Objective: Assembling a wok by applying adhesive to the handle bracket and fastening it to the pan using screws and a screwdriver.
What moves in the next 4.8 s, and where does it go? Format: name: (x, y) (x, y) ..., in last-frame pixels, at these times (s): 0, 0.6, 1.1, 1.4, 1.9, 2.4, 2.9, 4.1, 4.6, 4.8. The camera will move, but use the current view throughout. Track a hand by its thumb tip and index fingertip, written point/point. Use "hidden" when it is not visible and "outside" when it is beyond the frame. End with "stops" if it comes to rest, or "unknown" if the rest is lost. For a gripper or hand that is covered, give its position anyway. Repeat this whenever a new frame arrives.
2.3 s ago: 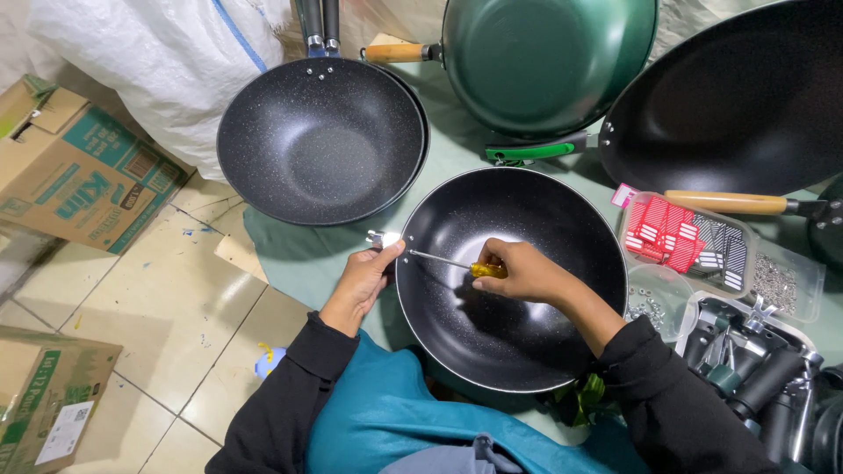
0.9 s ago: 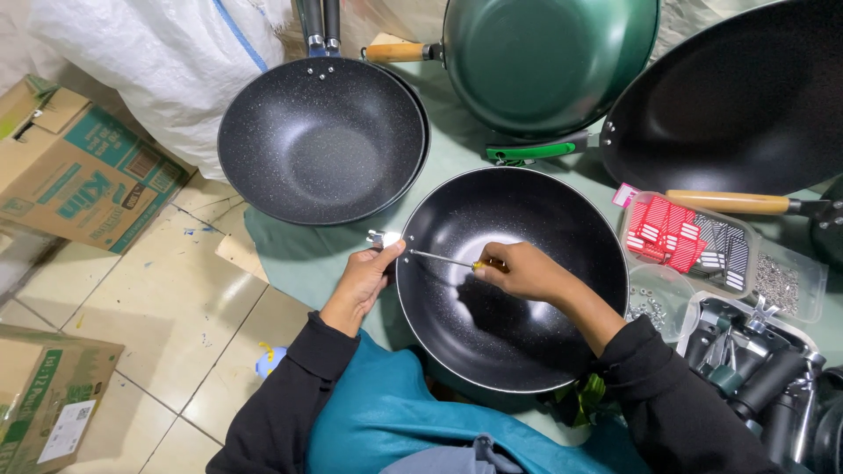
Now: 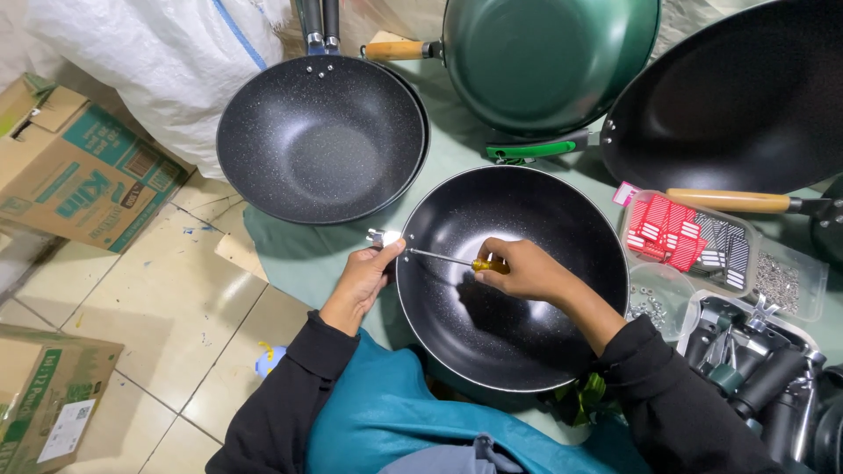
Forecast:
left hand: (406, 241)/(402, 252) (406, 242)/(401, 253) (406, 241)/(402, 253) (407, 241)/(404, 252) (405, 244)/(402, 254) (404, 259)/(400, 259) stops

